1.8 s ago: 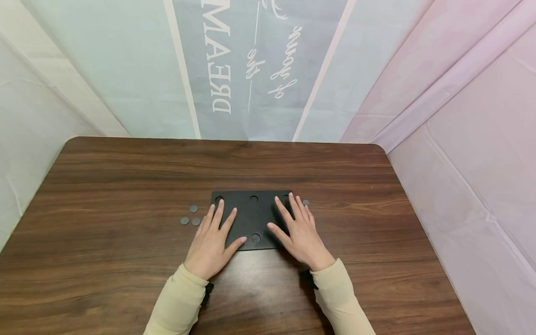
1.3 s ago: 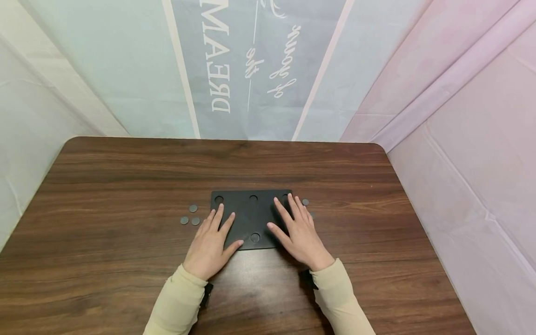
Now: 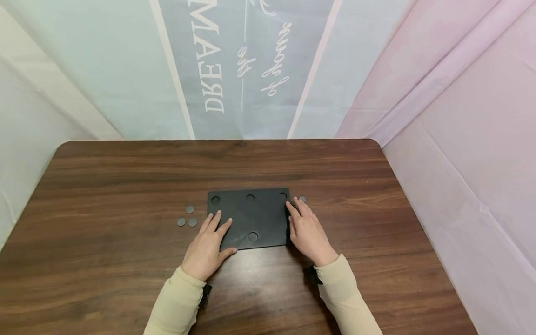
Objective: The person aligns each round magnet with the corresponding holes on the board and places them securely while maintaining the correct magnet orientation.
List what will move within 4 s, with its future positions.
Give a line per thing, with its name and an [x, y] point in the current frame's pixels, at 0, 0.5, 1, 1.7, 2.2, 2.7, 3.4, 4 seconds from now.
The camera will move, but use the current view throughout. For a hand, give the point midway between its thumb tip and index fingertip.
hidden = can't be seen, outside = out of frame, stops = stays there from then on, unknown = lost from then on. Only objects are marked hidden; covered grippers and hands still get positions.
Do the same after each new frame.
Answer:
right hand: [292, 212] [302, 214] [306, 215] stops

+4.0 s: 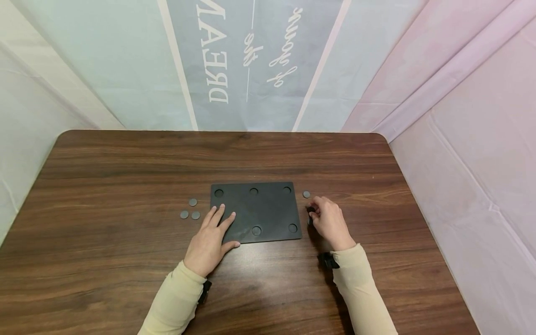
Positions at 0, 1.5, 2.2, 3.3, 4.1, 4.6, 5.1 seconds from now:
round gray magnet: [310, 209] [298, 212] [294, 218] [292, 225] stops
right hand: [314, 212] [303, 215] [298, 222] [295, 228] [297, 229] [297, 229] [301, 228]

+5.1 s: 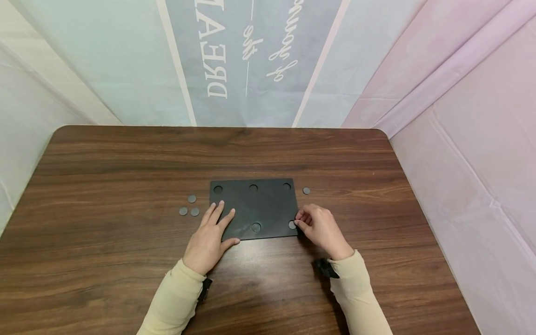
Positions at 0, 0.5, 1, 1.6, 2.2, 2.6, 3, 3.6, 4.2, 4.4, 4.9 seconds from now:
round gray magnet: hidden hidden [310, 217] [310, 217] [309, 218] [308, 218] [307, 218] [303, 217] [300, 211] [299, 209] [297, 204]
right hand: [301, 224] [309, 219] [312, 219] [313, 219] [314, 221] [313, 222] [312, 222] [307, 221] [304, 214] [304, 212] [302, 207]

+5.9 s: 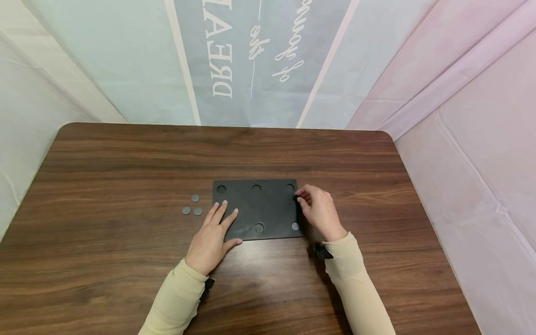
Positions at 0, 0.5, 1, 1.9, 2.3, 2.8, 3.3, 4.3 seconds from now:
round gray magnet: [297, 196] [295, 191] [293, 188] stops
right hand: [302, 198] [299, 193] [298, 188] stops

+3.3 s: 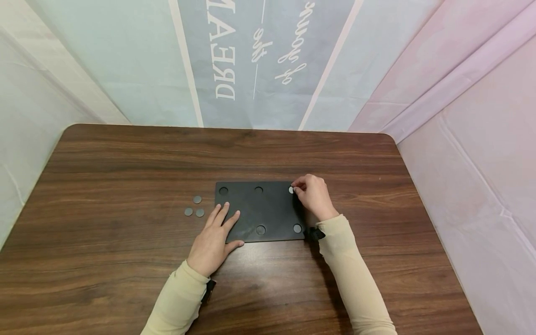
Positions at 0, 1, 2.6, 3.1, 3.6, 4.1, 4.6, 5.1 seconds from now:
right hand: [297, 188] [299, 188] [312, 194] stops

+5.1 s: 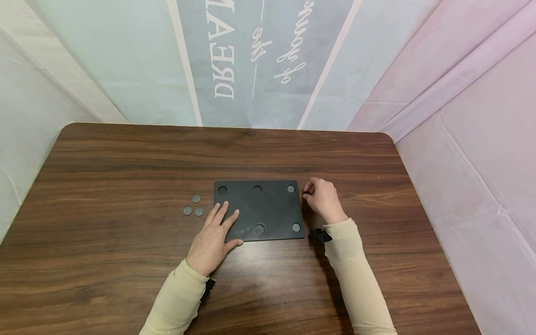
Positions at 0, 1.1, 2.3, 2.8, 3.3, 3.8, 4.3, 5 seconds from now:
round gray magnet: [306, 193] [290, 188] [268, 187] [261, 188] [258, 188] stops
right hand: [310, 195] [294, 189] [272, 187] [266, 187] [263, 187] stops

